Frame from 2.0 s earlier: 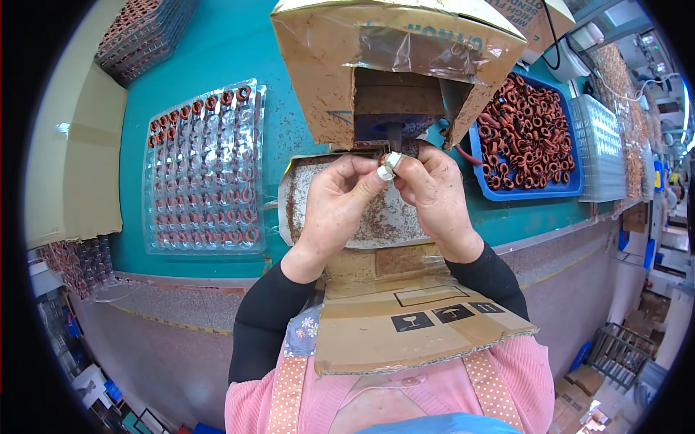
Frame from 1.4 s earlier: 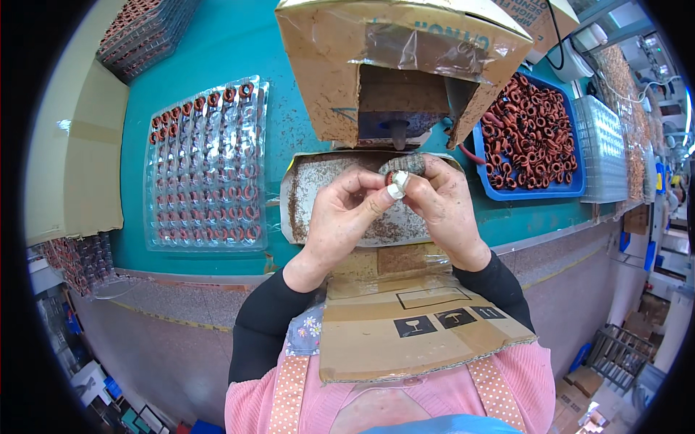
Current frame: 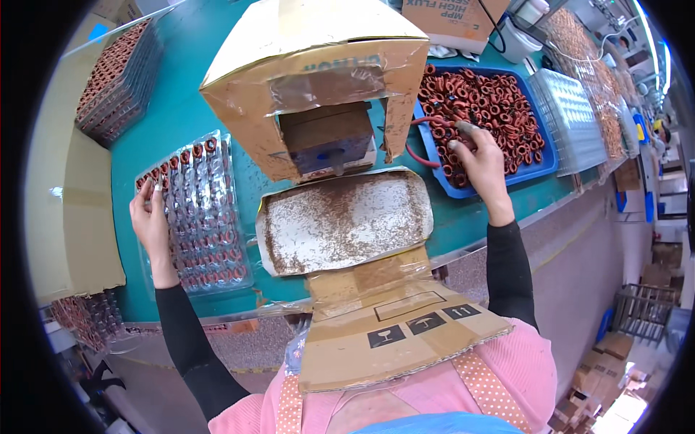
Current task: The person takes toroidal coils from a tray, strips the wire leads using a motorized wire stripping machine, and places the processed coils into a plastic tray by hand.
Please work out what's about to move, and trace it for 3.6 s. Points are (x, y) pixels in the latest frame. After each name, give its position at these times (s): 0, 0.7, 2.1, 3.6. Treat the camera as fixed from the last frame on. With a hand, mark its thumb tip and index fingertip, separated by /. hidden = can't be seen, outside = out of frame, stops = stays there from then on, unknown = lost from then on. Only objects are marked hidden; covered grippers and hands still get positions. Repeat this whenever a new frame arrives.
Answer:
left hand: (155, 190)/(149, 181) (339, 227)/(337, 212) (348, 201)/(349, 196) (351, 212)/(340, 201)
right hand: (457, 144)/(463, 125) (472, 159)/(467, 142) (355, 184)/(359, 194) (357, 192)/(351, 203)

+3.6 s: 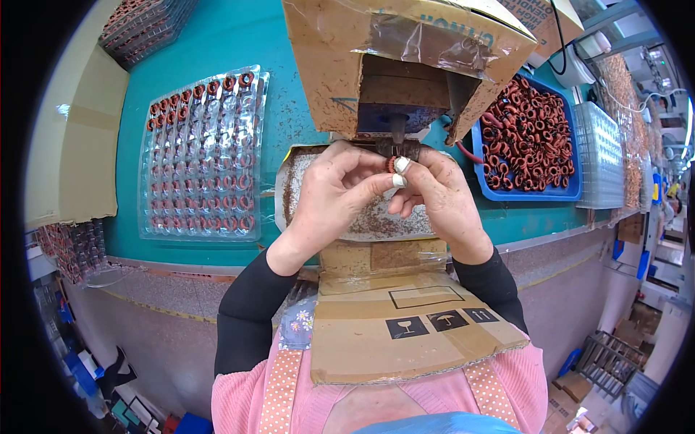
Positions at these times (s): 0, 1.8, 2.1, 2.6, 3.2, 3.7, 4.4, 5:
copper-wound toroidal coil: (393, 166) (388, 157) (388, 156) (389, 172) (244, 129) (196, 107) stops
copper-wound toroidal coil: hidden hidden hidden hidden hidden hidden (507, 163) (393, 186)
left hand: (389, 180)/(380, 165) (389, 174)/(387, 169) (386, 169)/(386, 163) (390, 188)/(388, 183) (239, 137)/(236, 128) (193, 103)/(187, 101) (298, 176)/(300, 160) (387, 200)/(385, 190)
right hand: (403, 160)/(392, 171) (397, 155)/(396, 167) (397, 151)/(389, 156) (399, 169)/(396, 179) (509, 149)/(518, 136) (501, 151)/(507, 133) (508, 165)/(509, 151) (405, 188)/(404, 168)

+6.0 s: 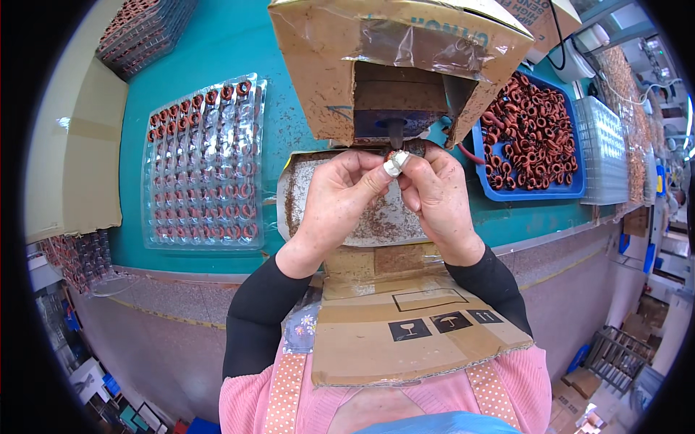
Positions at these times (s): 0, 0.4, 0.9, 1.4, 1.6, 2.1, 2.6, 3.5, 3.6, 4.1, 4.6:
copper-wound toroidal coil: (392, 158) (388, 166) (388, 166) (387, 169) (387, 160) (388, 161) (391, 168) (389, 173) (392, 172) (393, 161) (388, 170)

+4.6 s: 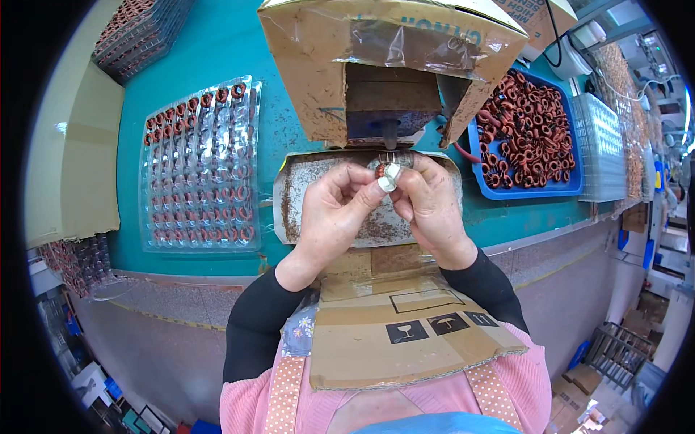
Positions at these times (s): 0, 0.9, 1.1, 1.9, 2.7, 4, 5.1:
copper-wound toroidal coil: (383, 171) (389, 174) (386, 170) (381, 171) (383, 180) (203, 120) (206, 120)
copper-wound toroidal coil: hidden hidden hidden hidden hidden (492, 160) (388, 181)
left hand: (383, 187)/(381, 182) (389, 188)/(388, 182) (388, 186)/(385, 180) (384, 186)/(381, 182) (385, 195)/(381, 187) (201, 120)/(196, 109) (379, 191)/(373, 179)
right hand: (398, 167)/(388, 175) (396, 170)/(390, 173) (394, 168)/(393, 177) (392, 166)/(389, 175) (394, 175)/(386, 179) (496, 170)/(504, 149) (400, 182)/(397, 172)

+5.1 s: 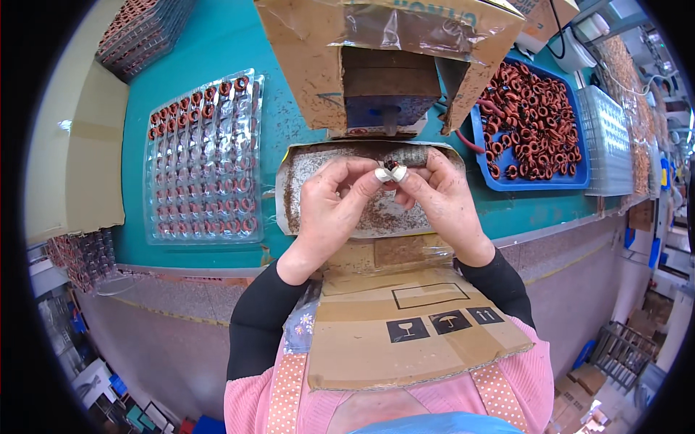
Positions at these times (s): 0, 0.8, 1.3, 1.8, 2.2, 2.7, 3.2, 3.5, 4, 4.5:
copper-wound toroidal coil: (390, 169) (388, 155) (389, 150) (382, 152) (384, 162) (387, 162) (388, 154) (390, 146) (382, 155) (384, 144)
left hand: (380, 180)/(375, 168) (390, 166)/(389, 167) (389, 164)/(389, 162) (384, 166)/(384, 163) (386, 176)/(386, 173) (388, 177)/(375, 160) (389, 168)/(389, 163) (388, 159)/(387, 154) (383, 170)/(382, 167) (383, 157)/(383, 153)
right hand: (401, 170)/(399, 161) (398, 149)/(398, 162) (400, 146)/(393, 157) (392, 145)/(391, 159) (395, 155)/(388, 166) (400, 156)/(385, 168) (399, 151)/(399, 167) (400, 143)/(399, 161) (393, 153)/(396, 165) (395, 142)/(388, 152)

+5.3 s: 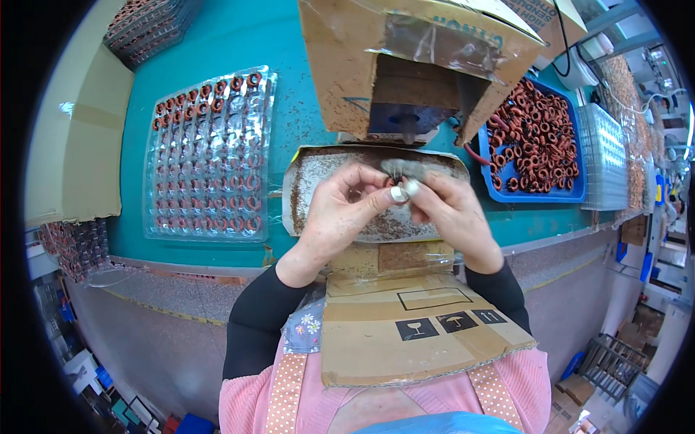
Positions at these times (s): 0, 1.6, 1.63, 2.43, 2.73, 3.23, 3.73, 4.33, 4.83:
copper-wound toroidal coil: (394, 182) (236, 105) stops
copper-wound toroidal coil: hidden hidden hidden (504, 195) (409, 221) (393, 181) (401, 170) (400, 164) (395, 163)
left hand: (393, 192)/(388, 184) (276, 173)/(275, 155) (283, 183)/(283, 165) (383, 246)/(387, 229) (403, 233)/(402, 220) (392, 193)/(391, 189) (398, 184)/(399, 181) (398, 175)/(398, 175) (394, 176)/(394, 175)
right hand: (410, 191)/(398, 182) (511, 191)/(526, 162) (509, 191)/(524, 161) (500, 200)/(503, 183) (420, 217)/(415, 207) (406, 180)/(394, 185) (410, 167)/(407, 177) (411, 161)/(405, 170) (405, 161)/(403, 176)

